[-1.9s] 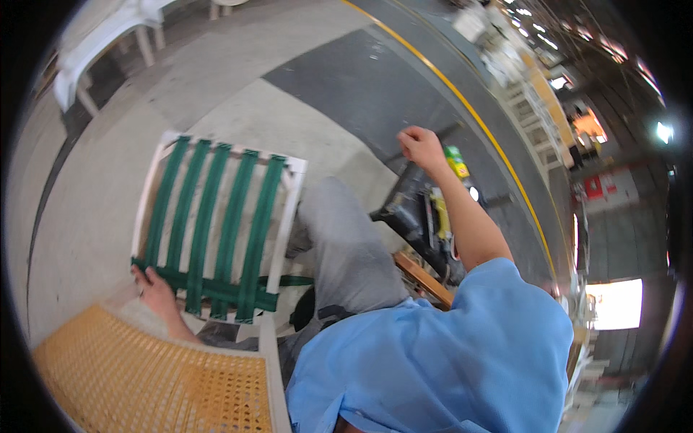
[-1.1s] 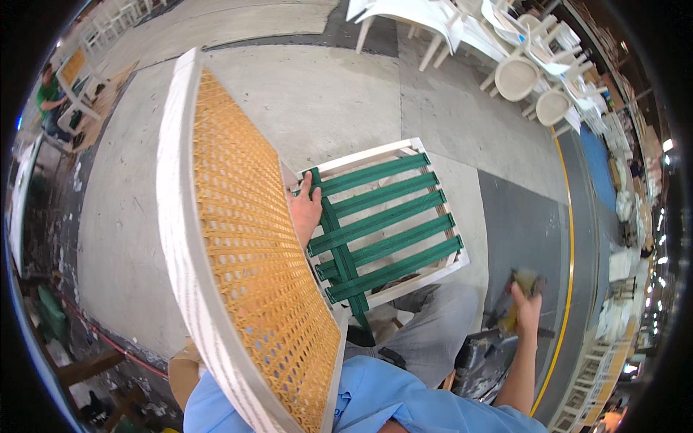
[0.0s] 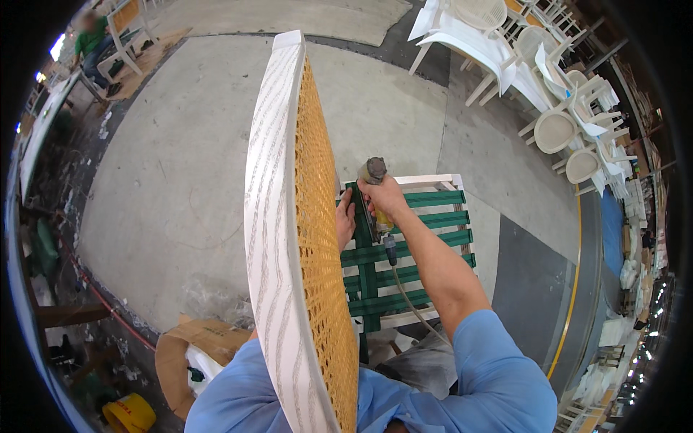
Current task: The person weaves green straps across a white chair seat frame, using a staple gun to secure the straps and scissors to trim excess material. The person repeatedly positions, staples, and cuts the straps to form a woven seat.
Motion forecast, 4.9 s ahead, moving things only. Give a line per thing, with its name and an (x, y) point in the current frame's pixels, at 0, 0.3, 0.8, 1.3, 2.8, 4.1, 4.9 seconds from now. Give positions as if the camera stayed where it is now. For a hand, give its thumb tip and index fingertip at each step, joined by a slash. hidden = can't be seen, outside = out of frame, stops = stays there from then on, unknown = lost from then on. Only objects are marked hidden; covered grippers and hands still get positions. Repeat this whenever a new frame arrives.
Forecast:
yellow pneumatic staple gun: (377, 201) (374, 201) (370, 203) (376, 202) (479, 409) stops
green webbing strap: (368, 271) (368, 270) (368, 270) (368, 268) (377, 239) (376, 228) (370, 228)
left hand: (357, 203)/(353, 184) (349, 206)/(348, 191) (348, 204)/(347, 189) (340, 211)/(329, 199) (375, 278)/(371, 286) (374, 286)/(383, 298) (373, 290)/(378, 302)
right hand: (358, 180)/(364, 189) (355, 181)/(362, 190) (350, 186)/(357, 194) (357, 183)/(363, 189) (494, 402)/(494, 408) (366, 279)/(368, 276) (367, 267)/(359, 277)

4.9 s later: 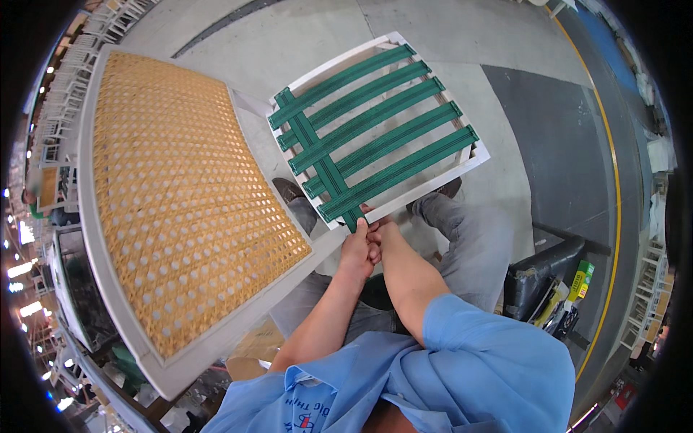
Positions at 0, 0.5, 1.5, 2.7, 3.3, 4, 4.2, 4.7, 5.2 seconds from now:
yellow pneumatic staple gun: (550, 303) (550, 303) (550, 303) (559, 294) (414, 219) (400, 226) (407, 222) (435, 155) (408, 115)
green webbing strap: (323, 165) (322, 177) (323, 174) (332, 147) (335, 143) (335, 143) (335, 143) (332, 146) (336, 155)
left hand: (362, 224)/(376, 232) (313, 211)/(319, 209) (322, 213)/(326, 210) (331, 184)/(330, 182) (329, 183)/(327, 180) (331, 187)/(328, 183) (329, 184)/(325, 180) (385, 223)/(372, 210) (399, 234)/(401, 229)
right hand: (354, 199)/(354, 213) (345, 192)/(350, 204) (349, 200)/(360, 206) (552, 283)/(561, 271) (384, 212)/(396, 210) (372, 223)/(384, 209) (380, 218)/(392, 213) (409, 137)/(416, 139) (396, 107)/(409, 99)

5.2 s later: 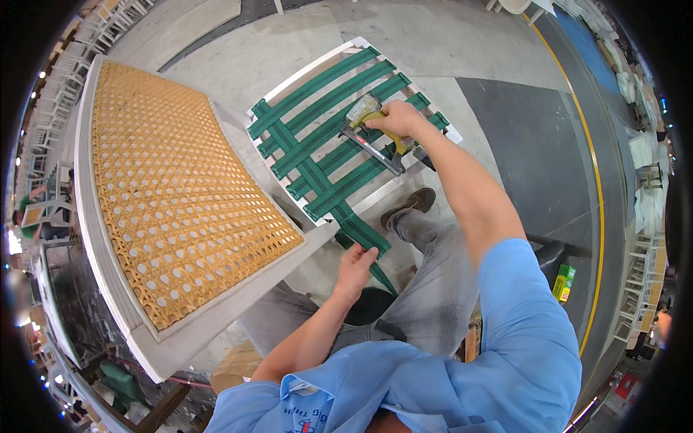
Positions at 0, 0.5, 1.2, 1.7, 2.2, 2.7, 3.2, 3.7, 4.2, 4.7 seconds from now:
yellow pneumatic staple gun: (379, 132) (379, 129) (379, 129) (383, 132) (399, 229) (376, 231) (370, 237) (525, 267) (523, 315) (520, 319)
green webbing strap: (310, 173) (308, 173) (306, 164) (308, 164) (306, 161) (304, 158) (306, 159) (296, 157) stops
left hand: (373, 248)/(375, 243) (329, 257)/(330, 246) (331, 193)/(322, 200) (330, 188)/(321, 196) (335, 186)/(325, 189) (336, 185)/(327, 186) (337, 183)/(327, 185) (329, 182)/(322, 186) (324, 184)/(315, 188) (327, 191)/(320, 191)
right hand: (367, 124)/(381, 116) (377, 209)/(368, 208) (339, 160)/(334, 144) (381, 131)/(390, 113) (381, 210)/(389, 211) (354, 219)/(367, 222) (347, 227)/(358, 226) (528, 237)/(520, 238) (538, 293)/(525, 295) (507, 351)/(526, 344)

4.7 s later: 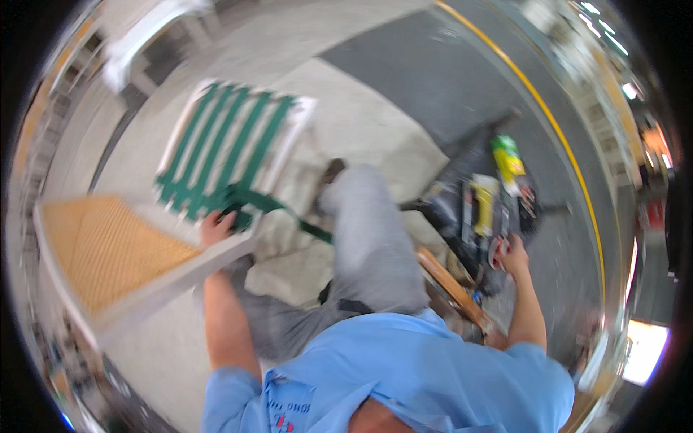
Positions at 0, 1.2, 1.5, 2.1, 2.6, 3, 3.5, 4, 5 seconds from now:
white chair with cane back: (195, 195) (195, 195) (195, 195) (195, 195) (195, 195) (195, 195) (195, 195) (195, 195) (188, 222)
red-handled scissors: (501, 242) (279, 197) (273, 193) (272, 199) (273, 202) (337, 179) (502, 233) stops
green webbing strap: (198, 199) (202, 203) (200, 201) (198, 201) (197, 201) (187, 198) (200, 201) (201, 203) (183, 236)
green webbing strap: hidden hidden hidden hidden (284, 234) (287, 229) (299, 240) (247, 229) (295, 242)
left hand: (233, 212)/(230, 215) (234, 202)/(241, 204) (236, 200)/(241, 200) (233, 195)/(240, 194) (232, 193)/(239, 189) (237, 212)/(248, 199) (235, 225)/(248, 210) (236, 221)/(251, 206) (214, 261)/(206, 260)
right hand: (497, 253)/(513, 236) (297, 203)/(284, 189) (292, 195)/(276, 185) (289, 195)/(273, 189) (283, 200)/(267, 197) (341, 198)/(330, 174) (498, 241)/(509, 231) (260, 230)/(266, 212) (295, 249)/(281, 218)

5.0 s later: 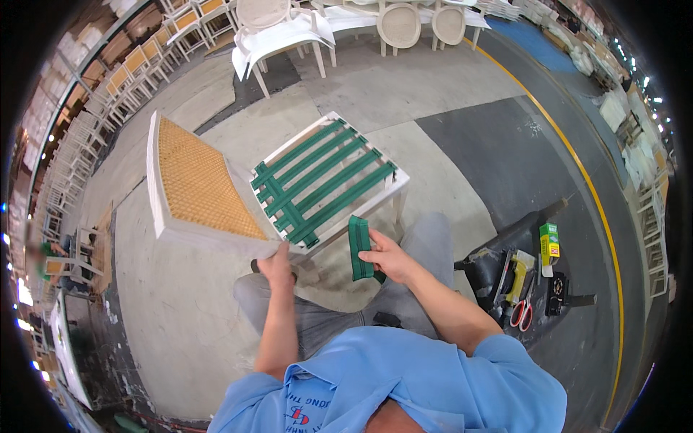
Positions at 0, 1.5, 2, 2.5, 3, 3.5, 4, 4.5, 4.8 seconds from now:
white chair with cane back: (276, 206) (262, 227) stops
green webbing strap: (361, 251) (366, 259) (374, 254) (367, 229) (365, 228) (359, 215) (357, 219) (363, 213) (354, 202)
left hand: (287, 242)/(280, 239) (360, 252)/(362, 244) (376, 260)/(377, 250) (340, 193)/(348, 194) (333, 190)/(342, 185) (332, 175)/(334, 179) (335, 174)/(333, 166) (333, 166)/(333, 160) (350, 194)/(353, 192)
right hand: (360, 254)/(357, 230) (389, 227)/(385, 223) (366, 223)/(368, 225) (361, 196)/(360, 193) (355, 186)/(358, 186) (346, 163)/(353, 163) (348, 150)/(348, 152) (341, 157)/(341, 157) (345, 145)/(345, 149)

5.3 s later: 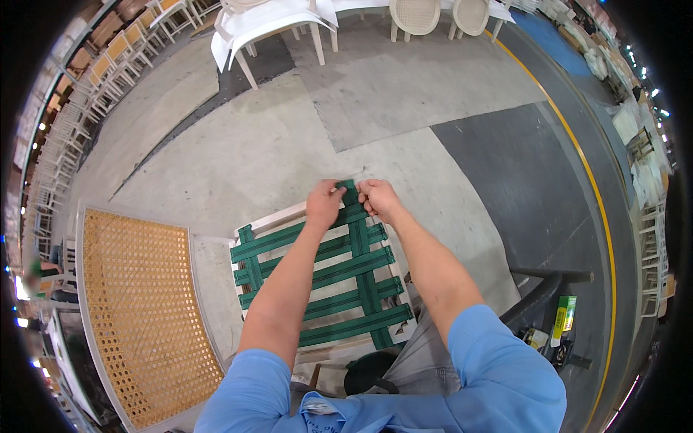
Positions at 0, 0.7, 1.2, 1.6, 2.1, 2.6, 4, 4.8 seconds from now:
yellow pneumatic staple gun: (535, 339) (535, 339) (535, 339) (535, 339) (535, 339) (535, 339) (537, 321) (368, 201)
left hand: (341, 191)/(339, 186) (341, 188)/(341, 193) (341, 202)/(337, 193) (389, 315)/(384, 291) (349, 225)/(346, 212) (350, 215)/(341, 195) (351, 212)/(344, 192) (354, 213)/(346, 193)
right hand: (361, 184)/(356, 188) (351, 191)/(350, 184) (355, 193)/(355, 190) (346, 198)/(346, 197) (346, 189)/(347, 188) (414, 190)/(411, 184) (529, 306)/(535, 298) (341, 187)/(352, 193)

